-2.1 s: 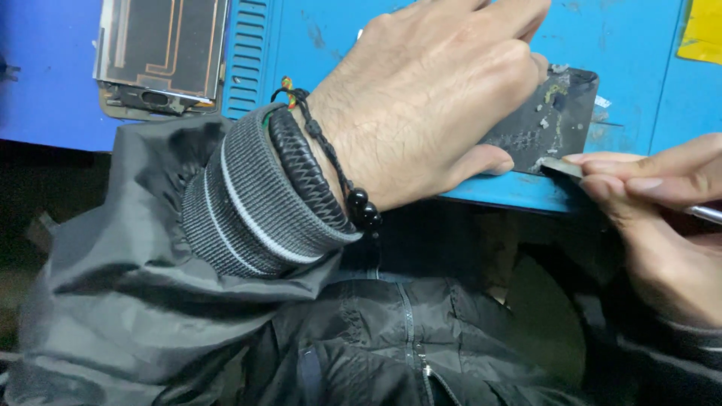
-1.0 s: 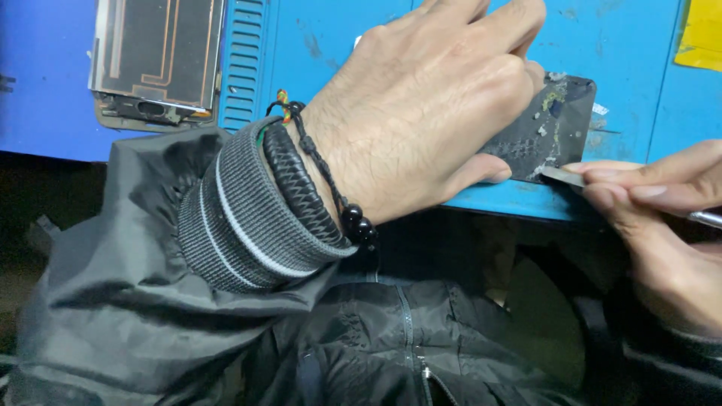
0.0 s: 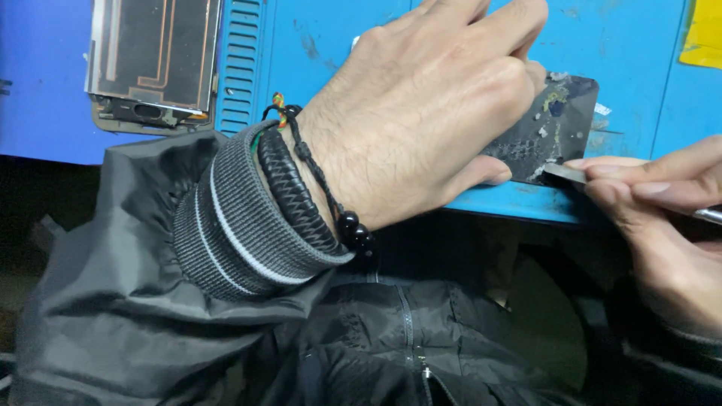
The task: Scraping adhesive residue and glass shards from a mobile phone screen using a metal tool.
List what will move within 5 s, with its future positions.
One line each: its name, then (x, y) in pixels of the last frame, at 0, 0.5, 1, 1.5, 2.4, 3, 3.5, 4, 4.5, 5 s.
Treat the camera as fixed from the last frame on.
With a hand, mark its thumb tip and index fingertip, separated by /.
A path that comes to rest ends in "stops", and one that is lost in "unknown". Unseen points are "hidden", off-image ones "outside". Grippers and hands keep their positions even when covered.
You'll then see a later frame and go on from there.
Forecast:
metal scraper tool: (645, 196) (647, 197) (643, 199) (645, 202) (642, 202) (670, 180) (656, 180) (650, 202) (647, 201) (637, 200)
right hand: (610, 186)/(625, 188) (608, 186)/(628, 194) (610, 191)/(646, 192) (609, 193)/(632, 189) (605, 190)/(637, 198) (660, 172)/(643, 171) (623, 178)/(621, 171) (643, 219)/(645, 186) (610, 201)/(633, 193) (597, 197)/(641, 199)

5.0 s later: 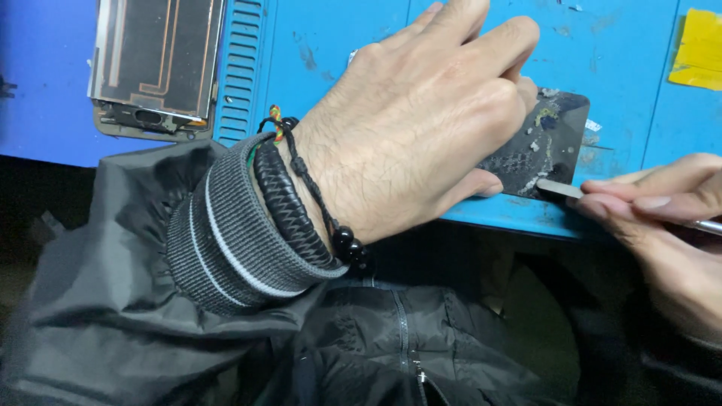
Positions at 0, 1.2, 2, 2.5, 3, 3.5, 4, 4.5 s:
right hand: (597, 205)/(641, 208) (599, 205)/(621, 207) (596, 200)/(628, 208) (592, 204)/(621, 210) (601, 208)/(649, 196) (602, 203)/(635, 202) (603, 206)/(652, 192) (597, 203)/(620, 206)

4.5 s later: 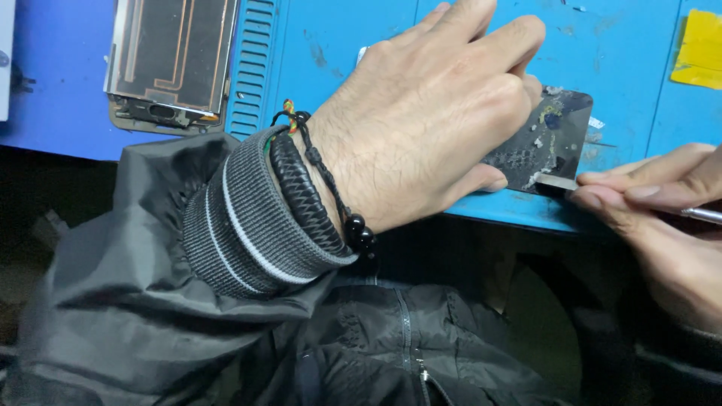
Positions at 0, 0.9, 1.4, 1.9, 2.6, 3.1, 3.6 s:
metal scraper tool: (637, 200) (637, 210) (629, 205) (634, 206) (640, 218) stops
right hand: (598, 203)/(620, 206) (598, 209)/(600, 210) (621, 211)/(592, 191) (622, 204)/(596, 197) (603, 222)/(598, 210) (613, 219)/(591, 208) (594, 204)/(603, 209)

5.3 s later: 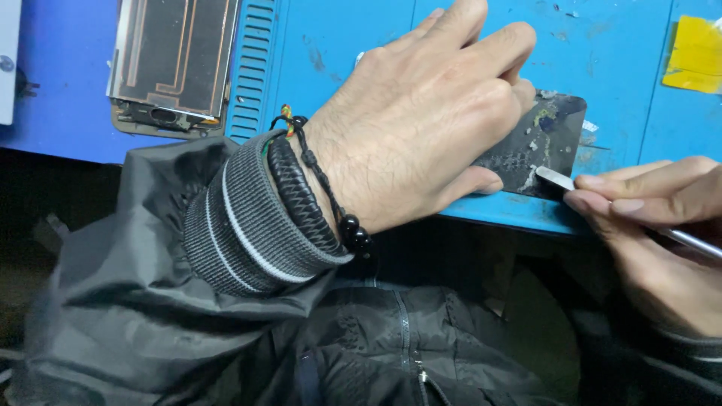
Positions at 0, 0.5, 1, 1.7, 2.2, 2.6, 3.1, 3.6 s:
metal scraper tool: (632, 214) (627, 214) (656, 202) (639, 227) (639, 226) (628, 227) (631, 225) (635, 226)
left hand: (493, 169)/(496, 103) (491, 168)/(497, 103) (498, 174)/(533, 92) (503, 174)/(512, 102) (495, 179)/(522, 97) (484, 180)/(523, 87) (482, 184)/(522, 94) (482, 186)/(521, 94)
right hand: (622, 220)/(594, 191) (604, 225)/(585, 204) (611, 202)/(653, 203) (608, 223)/(641, 221) (606, 221)/(607, 221) (600, 230)/(599, 223) (609, 233)/(600, 226) (599, 216)/(606, 216)

